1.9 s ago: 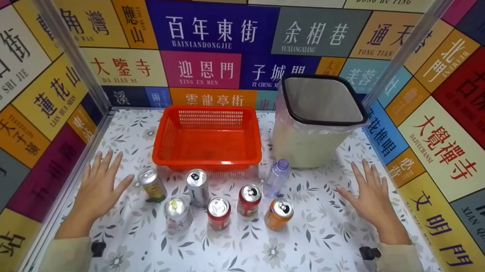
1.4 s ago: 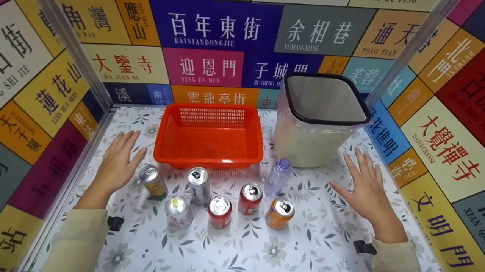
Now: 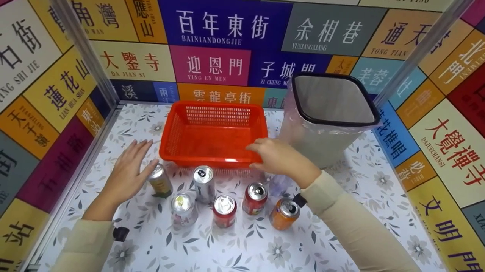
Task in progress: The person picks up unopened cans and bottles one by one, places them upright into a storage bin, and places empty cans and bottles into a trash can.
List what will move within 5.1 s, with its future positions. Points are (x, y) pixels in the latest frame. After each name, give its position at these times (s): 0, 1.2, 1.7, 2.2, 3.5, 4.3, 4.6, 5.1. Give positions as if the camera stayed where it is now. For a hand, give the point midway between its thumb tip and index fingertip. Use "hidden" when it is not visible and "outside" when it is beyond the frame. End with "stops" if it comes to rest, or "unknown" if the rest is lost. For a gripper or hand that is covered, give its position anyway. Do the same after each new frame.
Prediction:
slim yellow and green can: (159, 181) (158, 179) (158, 180) (159, 180) (158, 147) (180, 116) (182, 114) (186, 115)
left hand: (161, 148) (167, 169) (167, 171) (171, 171) (170, 137) (191, 102) (191, 101) (193, 105)

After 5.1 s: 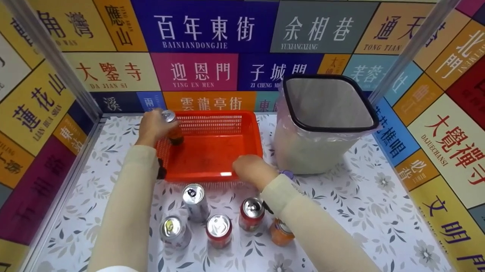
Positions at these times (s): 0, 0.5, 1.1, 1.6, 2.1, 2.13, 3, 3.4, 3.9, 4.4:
left hand: (179, 116) (184, 119) (184, 119) (183, 117) (185, 120) (185, 120) (168, 154) (162, 206) (182, 223) (186, 221)

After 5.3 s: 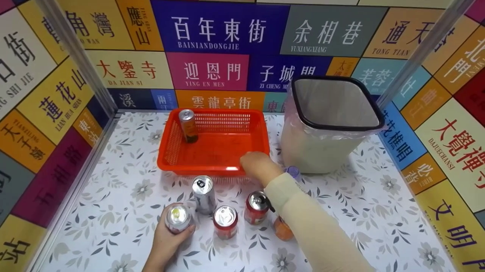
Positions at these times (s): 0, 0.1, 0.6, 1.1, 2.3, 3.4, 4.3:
white and pink can with yellow tab: (180, 218) (179, 218) (169, 219) (161, 211) (163, 142) (182, 136) (185, 138)
left hand: (193, 210) (192, 210) (181, 208) (174, 199) (170, 130) (189, 124) (194, 127)

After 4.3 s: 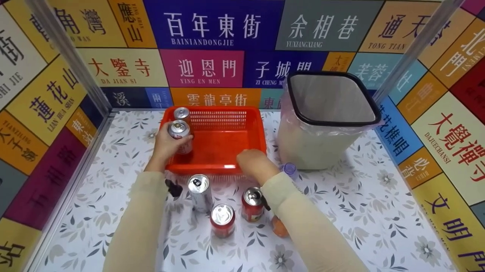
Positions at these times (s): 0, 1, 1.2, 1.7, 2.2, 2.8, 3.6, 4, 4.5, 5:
left hand: (189, 126) (191, 129) (191, 130) (190, 130) (189, 128) (191, 128) (188, 126) (184, 157) (186, 179) (201, 185)

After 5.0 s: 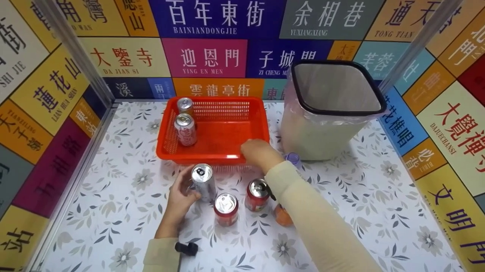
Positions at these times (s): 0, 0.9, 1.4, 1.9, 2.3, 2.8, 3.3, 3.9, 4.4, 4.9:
tall silver can with black tab: (204, 182) (204, 181) (200, 181) (192, 178) (189, 178) (191, 179) (191, 179) (184, 172) (181, 160) (178, 142)
left hand: (205, 175) (217, 173) (213, 171) (203, 167) (198, 165) (197, 168) (198, 168) (188, 157) (187, 143) (179, 124)

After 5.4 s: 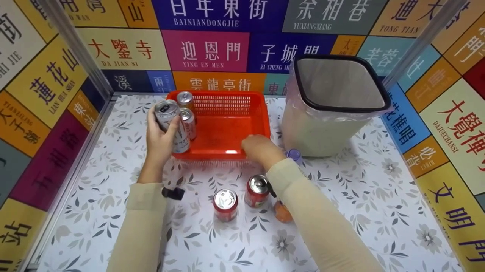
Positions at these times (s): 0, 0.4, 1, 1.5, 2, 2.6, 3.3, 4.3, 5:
tall silver can with black tab: (173, 126) (172, 121) (176, 129) (176, 131) (177, 133) stops
left hand: (175, 106) (176, 104) (181, 115) (183, 120) (184, 123) (185, 125) (184, 123) stops

